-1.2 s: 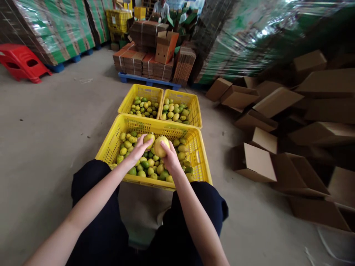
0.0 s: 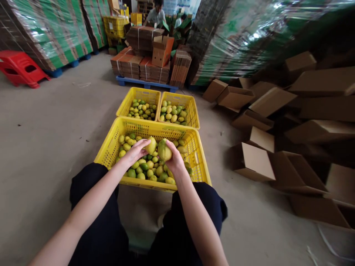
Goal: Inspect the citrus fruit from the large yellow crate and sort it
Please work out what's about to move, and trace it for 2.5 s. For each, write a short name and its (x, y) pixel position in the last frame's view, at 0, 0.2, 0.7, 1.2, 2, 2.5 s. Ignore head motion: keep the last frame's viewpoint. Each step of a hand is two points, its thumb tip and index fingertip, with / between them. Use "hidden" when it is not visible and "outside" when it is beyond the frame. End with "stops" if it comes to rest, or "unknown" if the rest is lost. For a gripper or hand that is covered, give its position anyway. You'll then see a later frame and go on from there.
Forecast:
small yellow lemon: (150, 146) (145, 149) (144, 147) (142, 153) (144, 147) (145, 153)
large bumpy yellow-green lemon: (164, 151) (165, 151) (166, 152) (160, 160) (165, 151) (176, 152)
left hand: (152, 141)/(151, 141) (151, 141)/(151, 141) (146, 135)/(149, 141) (147, 140)/(145, 149) (143, 137)/(150, 140) (147, 146)/(149, 146)
right hand: (165, 140)/(165, 142) (167, 139)/(165, 141) (170, 140)/(165, 143) (163, 149)/(156, 151) (171, 143)/(163, 142) (180, 142)/(175, 142)

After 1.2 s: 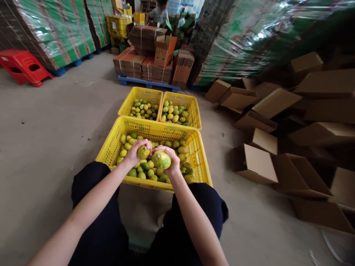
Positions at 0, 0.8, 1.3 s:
large bumpy yellow-green lemon: (161, 160) (166, 151) (177, 152)
left hand: (148, 140)/(146, 149) (145, 137)/(151, 140) (148, 146)/(151, 146)
right hand: (165, 149)/(157, 151) (172, 143)/(165, 142) (182, 143)/(176, 142)

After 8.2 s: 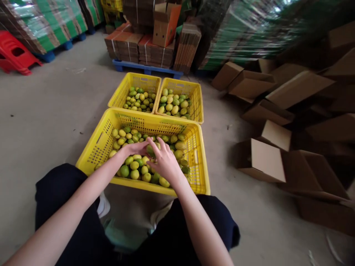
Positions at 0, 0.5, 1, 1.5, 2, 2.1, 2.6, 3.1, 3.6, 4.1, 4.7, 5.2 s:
large green lemon with pale patch: (154, 149) (160, 156) (165, 163) (171, 170) (166, 146) (169, 145) (168, 139) (146, 146) (146, 156) (162, 141) (161, 141) (160, 143)
small yellow-green lemon: hidden hidden hidden hidden (142, 136) (146, 129) (149, 142) (127, 145) (124, 148) (144, 134) (143, 134) (135, 142)
left hand: (151, 139)/(156, 152) (140, 164)/(138, 159) unknown
right hand: (150, 159)/(148, 139) (158, 162)/(160, 148) (165, 170)/(164, 152) (174, 177)/(170, 158) (161, 151)/(167, 141) (164, 141)/(170, 138) (176, 137)/(164, 130) (139, 153)/(151, 135) (141, 161)/(153, 150) (161, 145)/(170, 134) (161, 136)/(163, 133) (168, 134)/(160, 136)

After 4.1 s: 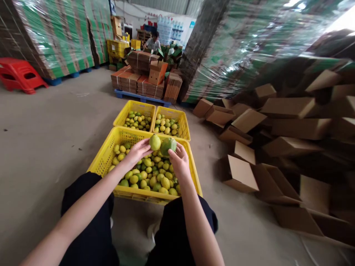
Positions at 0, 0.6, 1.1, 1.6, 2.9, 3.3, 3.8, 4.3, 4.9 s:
large green lemon with pale patch: (168, 147) (167, 148) (164, 152) (164, 153) (165, 152) (167, 145) (161, 149) (160, 151) (159, 151)
small yellow-green lemon: (155, 143) (154, 143) (147, 149) (144, 148) (145, 143) (153, 145) (148, 144) (146, 146) (142, 147)
left hand: (154, 145)/(154, 140) (153, 143)/(152, 141) (147, 140)/(151, 143) (142, 140)/(149, 140) (149, 145)/(143, 139) (156, 150)/(152, 136) (145, 139)/(148, 136) (149, 142)/(146, 143) (141, 139)/(148, 140)
right hand: (169, 149)/(173, 143) (167, 144)/(167, 143) (170, 145)/(164, 146) (167, 145)/(164, 146) (166, 144)/(167, 147) (160, 151)/(173, 142) (156, 150)/(160, 144) (161, 145)/(161, 146) (165, 145)/(161, 145)

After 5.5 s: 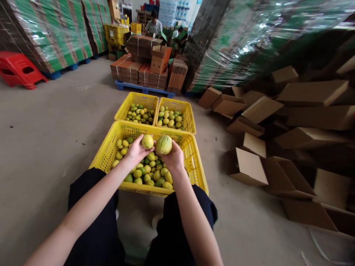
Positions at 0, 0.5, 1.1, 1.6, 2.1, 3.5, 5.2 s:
large green lemon with pale patch: (164, 145) (170, 139) (168, 137) (164, 141) (162, 146) (161, 144) (195, 158)
small yellow-green lemon: (147, 142) (155, 134) (153, 133) (147, 137) (148, 138) (142, 141) hidden
left hand: (144, 135)/(152, 136) (155, 129)/(154, 125) (152, 129)/(151, 125) (157, 137)/(147, 131) (145, 128)/(151, 130) (139, 126)/(146, 134) (134, 139)/(131, 142)
right hand: (170, 140)/(167, 139) (172, 134)/(173, 132) (165, 143)/(174, 131) (156, 144)/(164, 135) (167, 136)/(164, 136) (157, 147)/(163, 132) (200, 151)/(196, 147)

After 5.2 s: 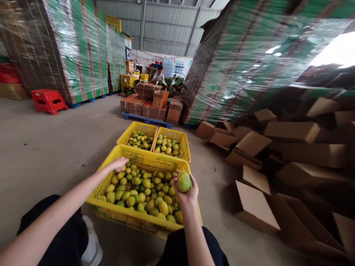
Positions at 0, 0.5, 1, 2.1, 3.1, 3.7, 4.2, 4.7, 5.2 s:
large green lemon with pale patch: (184, 182) (136, 255) (170, 147) hidden hidden hidden hidden hidden hidden
large oval green lemon: hidden hidden hidden hidden hidden (156, 173) (194, 189) (196, 183) (190, 178)
left hand: (131, 160)/(128, 163) (118, 196)/(117, 202) (118, 195)/(118, 200) (126, 185)/(125, 184) (129, 191)/(126, 187) (152, 175)/(151, 170) (144, 195)/(143, 194) (143, 201)/(141, 196) (148, 200)/(145, 194)
right hand: (187, 174)/(184, 171) (131, 235)/(126, 241) (171, 153)/(167, 154) (173, 175)/(174, 171) (165, 174)/(164, 174) (173, 171)/(167, 173) (196, 179)/(193, 179) (198, 175)/(194, 174) (195, 174)/(189, 170)

